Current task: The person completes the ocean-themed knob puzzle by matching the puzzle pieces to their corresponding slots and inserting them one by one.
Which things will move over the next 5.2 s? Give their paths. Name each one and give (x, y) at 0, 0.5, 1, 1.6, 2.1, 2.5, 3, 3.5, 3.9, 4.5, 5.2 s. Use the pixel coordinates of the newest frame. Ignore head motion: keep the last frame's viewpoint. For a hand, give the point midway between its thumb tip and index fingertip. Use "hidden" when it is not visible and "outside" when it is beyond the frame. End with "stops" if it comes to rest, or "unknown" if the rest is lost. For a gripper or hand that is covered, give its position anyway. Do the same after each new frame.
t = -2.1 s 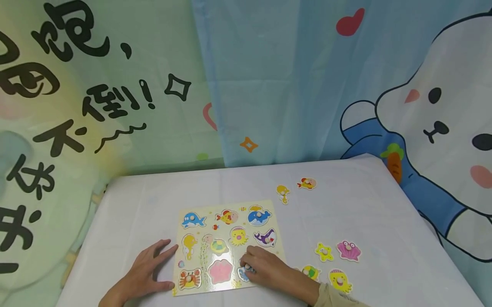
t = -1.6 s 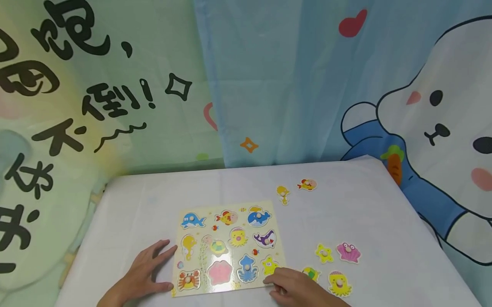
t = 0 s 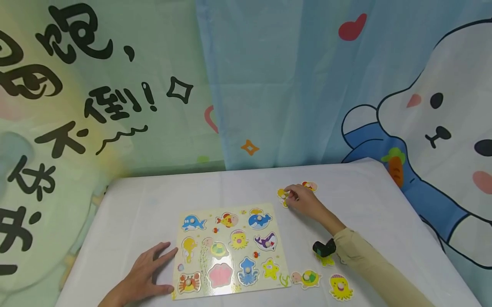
yellow seahorse puzzle piece: (284, 196) (281, 195) (247, 206) (227, 221) (196, 240) (187, 247) stops
right hand: (295, 195) (291, 195) (261, 210) (242, 226) (216, 243) (204, 249) (204, 249) (201, 247) (202, 248) (217, 223) (313, 184)

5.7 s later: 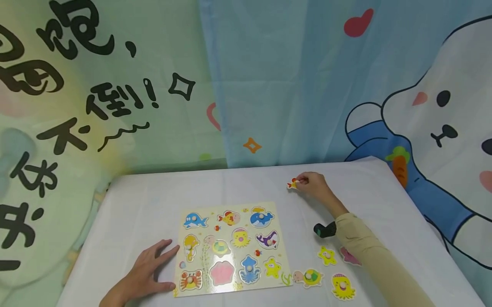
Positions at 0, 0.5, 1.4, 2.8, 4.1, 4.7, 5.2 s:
red and yellow fish puzzle piece: (295, 183) (235, 212) (227, 217) stops
pink shell puzzle piece: (349, 257) (349, 257) (349, 257) (349, 257) (348, 253) (266, 259) (219, 273)
right hand: (304, 182) (247, 210) (240, 216) (271, 236) (353, 248) (275, 255) (235, 269)

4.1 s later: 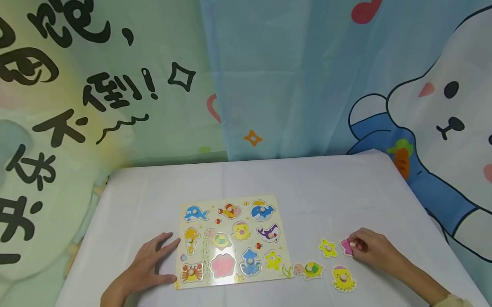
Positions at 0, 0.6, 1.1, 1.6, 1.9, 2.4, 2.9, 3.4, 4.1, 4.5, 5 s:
pink shell puzzle piece: (350, 246) (267, 253) (221, 266) stops
right hand: (355, 242) (277, 249) (237, 262) (235, 261) (233, 260) (232, 259) (231, 259) (228, 260) (324, 263) (349, 263) (336, 246)

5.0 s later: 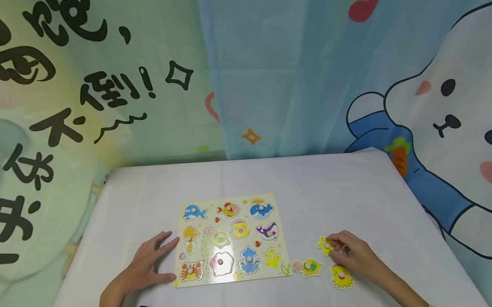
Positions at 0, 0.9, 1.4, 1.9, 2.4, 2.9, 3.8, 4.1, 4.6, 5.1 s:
yellow starfish puzzle piece: (326, 246) (280, 255) (271, 257) stops
green turtle puzzle piece: (309, 267) hidden hidden hidden hidden hidden (308, 268) (307, 268) (275, 260) (227, 241)
right hand: (335, 243) (291, 252) (281, 253) (281, 255) (280, 255) (287, 255) (315, 263) (316, 263) (283, 258) (243, 241)

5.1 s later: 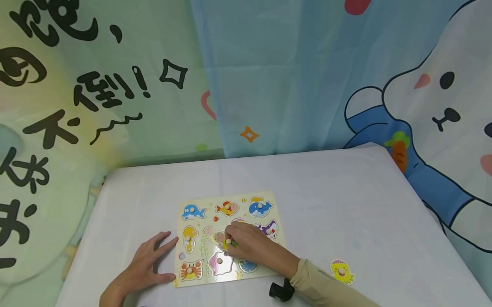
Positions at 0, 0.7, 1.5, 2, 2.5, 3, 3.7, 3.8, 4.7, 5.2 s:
green turtle puzzle piece: (226, 240) (215, 236) (214, 235) (214, 235) (217, 237) stops
yellow octopus puzzle piece: (342, 271) (342, 271) (342, 271) (342, 271) (342, 271) (342, 271) (341, 273) (341, 273) (334, 270) (286, 250)
right hand: (242, 240) (231, 235) (228, 234) (227, 233) (236, 235) (290, 270) (339, 264) (340, 265) (338, 265) (292, 245)

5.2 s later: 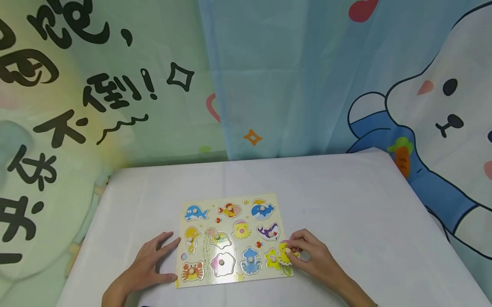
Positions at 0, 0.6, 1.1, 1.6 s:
yellow octopus puzzle piece: (288, 252) (246, 231) stops
right hand: (293, 248) (258, 228) (252, 227) (251, 227)

